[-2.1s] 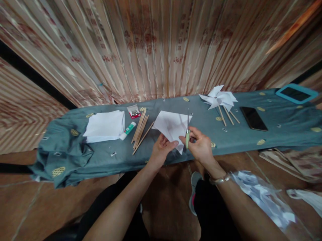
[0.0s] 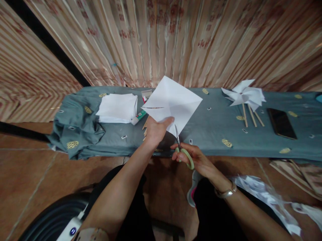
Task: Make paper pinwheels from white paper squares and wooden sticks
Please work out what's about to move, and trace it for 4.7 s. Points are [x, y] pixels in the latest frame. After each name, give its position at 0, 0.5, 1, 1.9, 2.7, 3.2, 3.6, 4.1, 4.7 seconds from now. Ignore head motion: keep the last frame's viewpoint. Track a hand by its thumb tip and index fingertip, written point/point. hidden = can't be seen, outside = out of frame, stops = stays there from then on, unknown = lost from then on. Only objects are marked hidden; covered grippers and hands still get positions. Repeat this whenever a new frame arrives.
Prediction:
left hand: [174, 118]/[166, 107] [174, 118]/[166, 107] [173, 118]/[168, 111] [172, 117]/[166, 109] [172, 117]/[166, 111] [170, 117]/[168, 115] [171, 121]/[169, 118] [174, 122]/[172, 120] [175, 123]/[173, 119]

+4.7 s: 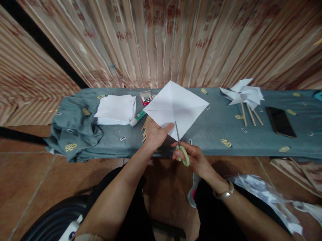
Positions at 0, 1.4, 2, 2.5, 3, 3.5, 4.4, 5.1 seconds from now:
white paper square with diagonal slits: [174, 110] [177, 113] [178, 114] [178, 115] [176, 116] [167, 110] [184, 130] [168, 104]
scissors with light green handles: [180, 145] [182, 143] [183, 143] [183, 143] [182, 144] [178, 146] [211, 123] [197, 118]
left hand: [174, 124]/[171, 119] [177, 128]/[173, 125] [178, 129]/[173, 130] [178, 129]/[173, 131] [178, 129]/[173, 131] [170, 122]/[166, 117] unknown
right hand: [174, 151]/[172, 148] [175, 149]/[174, 149] [175, 147]/[174, 154] [175, 147]/[175, 154] [175, 147]/[173, 150] [176, 156]/[174, 157] [199, 129]/[200, 124] [188, 118]/[186, 119]

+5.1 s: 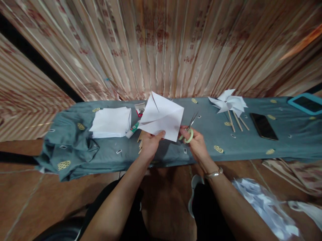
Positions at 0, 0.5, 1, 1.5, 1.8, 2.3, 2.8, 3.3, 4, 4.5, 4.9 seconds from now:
white paper square with diagonal slits: [162, 116] [155, 113] [158, 115] [158, 115] [158, 114] [157, 114] [156, 114] [155, 114] [159, 117] [160, 118] [161, 119]
scissors with light green handles: [190, 129] [174, 150] [173, 150] [173, 150] [173, 150] [172, 149] [172, 149] stops
left hand: [167, 131]/[162, 128] [158, 128]/[156, 127] [160, 130]/[158, 127] [160, 130]/[158, 127] [159, 130]/[157, 126] [159, 130]/[157, 129] [158, 130]/[156, 130] [158, 130]/[156, 127] [161, 133]/[158, 134] unknown
right hand: [181, 130]/[180, 129] [170, 157]/[166, 154] [169, 156]/[166, 154] [169, 156]/[166, 155] [169, 155]/[166, 154] [168, 157]/[167, 154] [167, 158]/[166, 154] [166, 157]/[166, 154] [167, 156]/[166, 153] stops

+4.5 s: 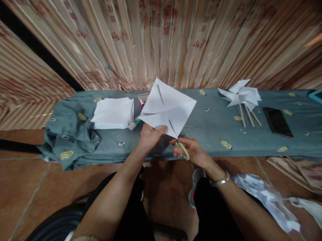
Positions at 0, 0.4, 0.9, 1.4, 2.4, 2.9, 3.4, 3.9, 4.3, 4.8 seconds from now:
white paper square with diagonal slits: [165, 109] [166, 110] [168, 112] [169, 113] [168, 114] [161, 109] [170, 117] [183, 126] [185, 123] [160, 109]
scissors with light green handles: [178, 141] [178, 140] [179, 141] [179, 140] [179, 140] [180, 145] [215, 122] [210, 124] [212, 121] [187, 145]
right hand: [172, 149]/[170, 146] [172, 149]/[171, 146] [171, 149]/[171, 146] [171, 148]/[172, 147] [171, 149]/[174, 148] [176, 152]/[175, 153] [204, 124]/[203, 123] [198, 129]/[201, 126] [199, 124]/[202, 122] [181, 149]/[177, 146]

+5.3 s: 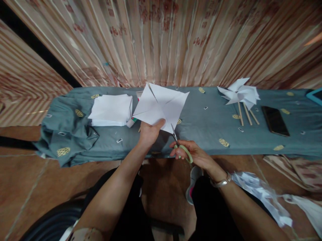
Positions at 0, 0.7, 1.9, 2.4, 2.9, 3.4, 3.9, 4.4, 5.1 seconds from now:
white paper square with diagonal slits: [160, 107] [163, 109] [161, 107] [162, 108] [165, 110] [168, 113] [168, 114] [169, 115] [170, 116]
left hand: [166, 120]/[157, 109] [168, 121]/[159, 110] [165, 120]/[157, 111] [167, 122]/[159, 113] [168, 124]/[161, 117] [170, 126]/[163, 117] [170, 126]/[163, 116] [172, 128]/[165, 119] [172, 128]/[166, 122]

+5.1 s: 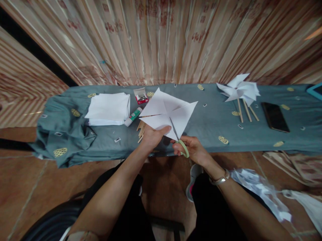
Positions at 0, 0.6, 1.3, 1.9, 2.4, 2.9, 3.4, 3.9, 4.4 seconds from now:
white paper square with diagonal slits: [168, 114] [166, 115] [171, 111] [180, 118] [178, 119] [175, 121] stops
scissors with light green handles: [179, 139] [178, 139] [209, 131] [211, 119] stops
left hand: [170, 127]/[164, 120] [170, 127]/[164, 116] [173, 122]/[169, 115] [184, 128]/[179, 125] [172, 127]/[173, 117] [173, 134]/[175, 127] [177, 133]/[178, 125] [180, 134]/[182, 125] [181, 134]/[181, 125]
right hand: [170, 148]/[172, 147] [170, 147]/[172, 146] [205, 135]/[209, 130] [213, 120]/[215, 120] [198, 116]/[193, 115] [185, 121]/[181, 117] [186, 118]/[185, 115] [184, 113]/[186, 113] [186, 114]/[186, 112]

